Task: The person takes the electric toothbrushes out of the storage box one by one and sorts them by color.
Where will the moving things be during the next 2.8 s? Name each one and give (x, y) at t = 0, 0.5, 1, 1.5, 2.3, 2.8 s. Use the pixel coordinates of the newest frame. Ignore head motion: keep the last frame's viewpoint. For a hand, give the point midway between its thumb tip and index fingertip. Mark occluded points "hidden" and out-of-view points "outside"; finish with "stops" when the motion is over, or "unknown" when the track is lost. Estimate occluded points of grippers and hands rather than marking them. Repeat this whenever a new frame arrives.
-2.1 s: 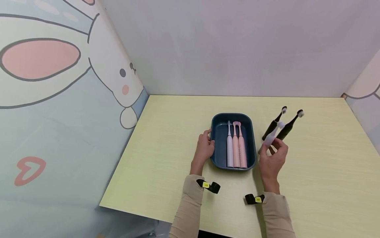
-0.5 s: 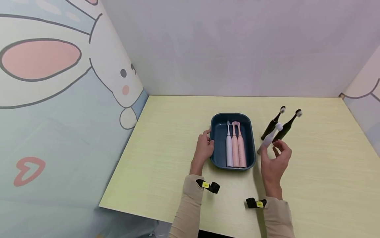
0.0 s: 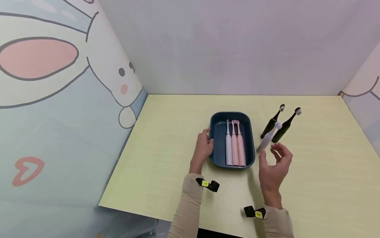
right hand: (273, 148) (245, 144) (232, 144) (229, 144) (224, 143) (223, 142)

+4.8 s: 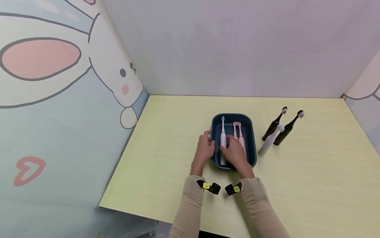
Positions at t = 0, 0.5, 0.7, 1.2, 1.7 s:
lavender electric toothbrush: (223, 141) (228, 138) (228, 138) (232, 135) (235, 135)
right hand: (224, 142) (229, 139) (230, 139) (234, 136) (237, 136)

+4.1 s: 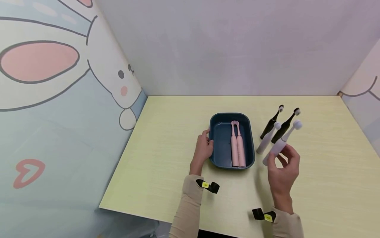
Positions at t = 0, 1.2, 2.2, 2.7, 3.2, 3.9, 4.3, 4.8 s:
right hand: (281, 149) (285, 145) (283, 146) (287, 145) (293, 148) (249, 146) (242, 144) (237, 144)

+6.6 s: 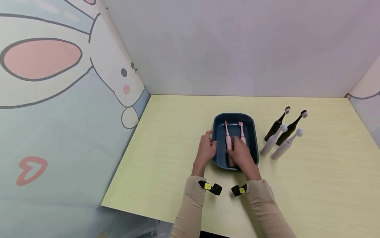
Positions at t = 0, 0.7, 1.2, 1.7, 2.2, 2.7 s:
pink electric toothbrush: (229, 143) (227, 143) (229, 139) (231, 136) (232, 134) (235, 133)
right hand: (231, 145) (229, 146) (231, 141) (232, 139) (234, 137) (237, 136)

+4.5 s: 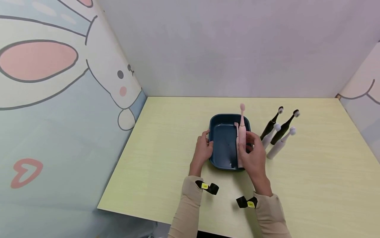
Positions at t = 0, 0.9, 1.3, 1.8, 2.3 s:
pink electric toothbrush: (242, 134) (256, 136) (261, 137) (266, 142) (269, 146)
right hand: (245, 138) (259, 140) (264, 142) (269, 147) (271, 151)

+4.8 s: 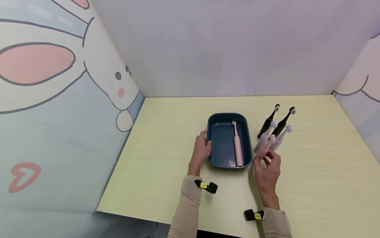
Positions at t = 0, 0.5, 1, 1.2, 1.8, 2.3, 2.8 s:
right hand: (265, 155) (265, 155) (265, 155) (266, 154) (271, 156) (261, 157) (244, 151)

